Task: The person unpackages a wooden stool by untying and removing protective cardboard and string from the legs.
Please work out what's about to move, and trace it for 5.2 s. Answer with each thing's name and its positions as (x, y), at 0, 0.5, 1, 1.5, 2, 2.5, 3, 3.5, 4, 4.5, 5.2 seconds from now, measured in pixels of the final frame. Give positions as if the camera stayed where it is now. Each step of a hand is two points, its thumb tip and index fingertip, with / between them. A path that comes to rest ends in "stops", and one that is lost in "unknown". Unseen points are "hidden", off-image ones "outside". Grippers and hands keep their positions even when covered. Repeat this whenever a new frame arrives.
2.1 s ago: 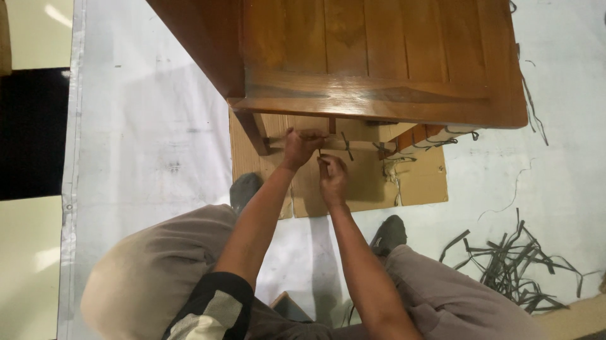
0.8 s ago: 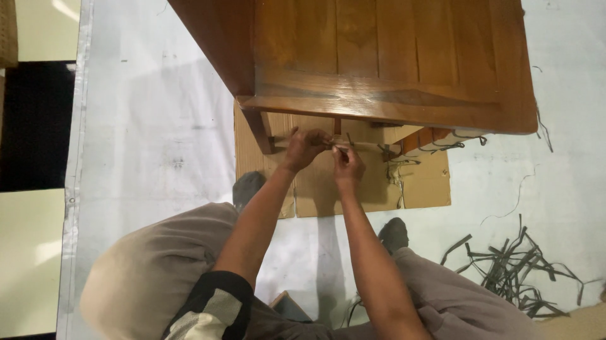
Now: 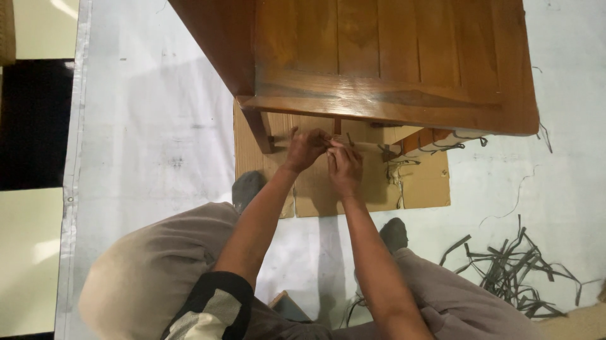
left hand: (328, 148)/(327, 140) (327, 145)/(327, 137) (328, 145)/(328, 136) (327, 146)/(327, 137) (326, 146)/(326, 137) (326, 144)/(325, 137) (327, 144)/(326, 136) (321, 128)/(324, 129) (334, 150)/(329, 139) (330, 144)/(329, 141) (320, 130)/(320, 133)
right hand: (329, 152)/(329, 152) (333, 145)/(340, 148) (335, 144)/(347, 147) (336, 144)/(351, 147) (334, 145)/(336, 143) (332, 148)/(330, 143) (330, 149)/(329, 143) (331, 149)/(331, 147) (335, 147)/(335, 148) (329, 147)/(331, 147) (327, 158)/(326, 158)

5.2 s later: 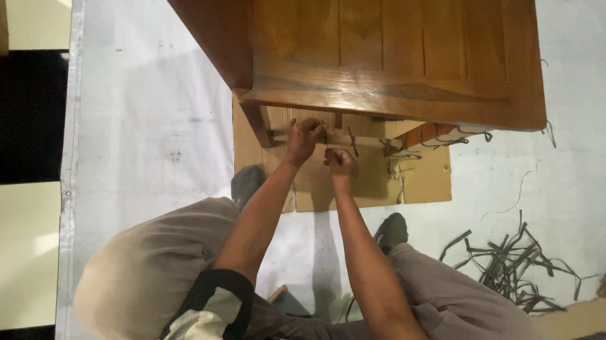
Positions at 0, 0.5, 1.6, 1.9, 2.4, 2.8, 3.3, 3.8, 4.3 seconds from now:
left hand: (323, 126)/(322, 129) (321, 124)/(320, 128) (325, 128)/(327, 128) (327, 137)/(328, 132) stops
right hand: (329, 154)/(328, 154) (328, 156)/(326, 156) (328, 138)/(328, 141) (330, 136)/(331, 139) (334, 138)/(334, 138) stops

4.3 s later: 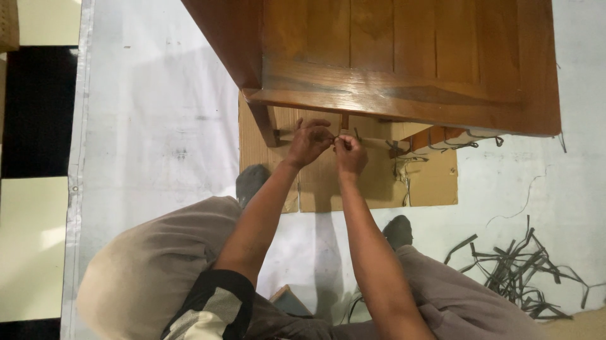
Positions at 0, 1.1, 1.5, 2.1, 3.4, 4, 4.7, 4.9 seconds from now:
right hand: (337, 139)/(339, 137) (332, 145)/(334, 140) (334, 144)/(334, 142) (334, 143)/(334, 140) (335, 145)/(334, 145) (334, 153)/(334, 157) stops

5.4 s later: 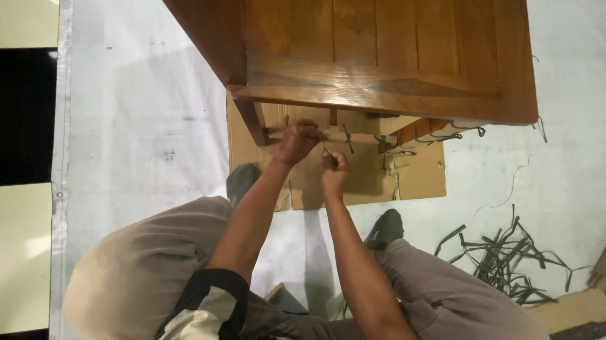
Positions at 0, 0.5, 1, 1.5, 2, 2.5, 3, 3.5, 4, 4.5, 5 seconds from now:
short dark tie string: (323, 142) (315, 140) (307, 145) stops
long dark tie string: hidden hidden hidden hidden hidden hidden (417, 250) (405, 212) (343, 201) (308, 166) (298, 169)
left hand: (324, 138)/(322, 137) (313, 139)/(315, 120) (300, 170)/(311, 155) (307, 197)/(309, 190) (349, 209)/(351, 206) (369, 220)/(371, 215) (364, 224)/(369, 220) (383, 205)/(379, 201) (339, 180)/(334, 178) (314, 171)/(310, 172) (287, 143)/(287, 140)
right hand: (325, 152)/(327, 155) (313, 168)/(313, 164) (321, 200)/(317, 197) (328, 202)/(325, 201) (353, 202)/(352, 198) (398, 219)/(402, 216) (424, 230)/(424, 226) (388, 224)/(382, 215) (344, 211)/(344, 212) (313, 183)/(313, 174) (305, 179)/(304, 183)

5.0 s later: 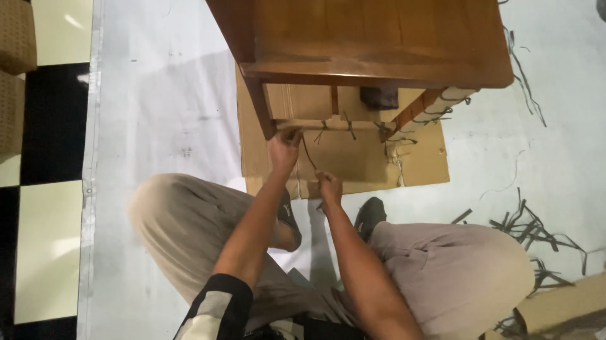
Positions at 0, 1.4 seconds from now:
long dark tie string: (311, 161) (300, 174)
left hand: (300, 133)/(300, 131) (306, 122)/(299, 122)
right hand: (318, 172)/(317, 176) (301, 143)/(302, 135)

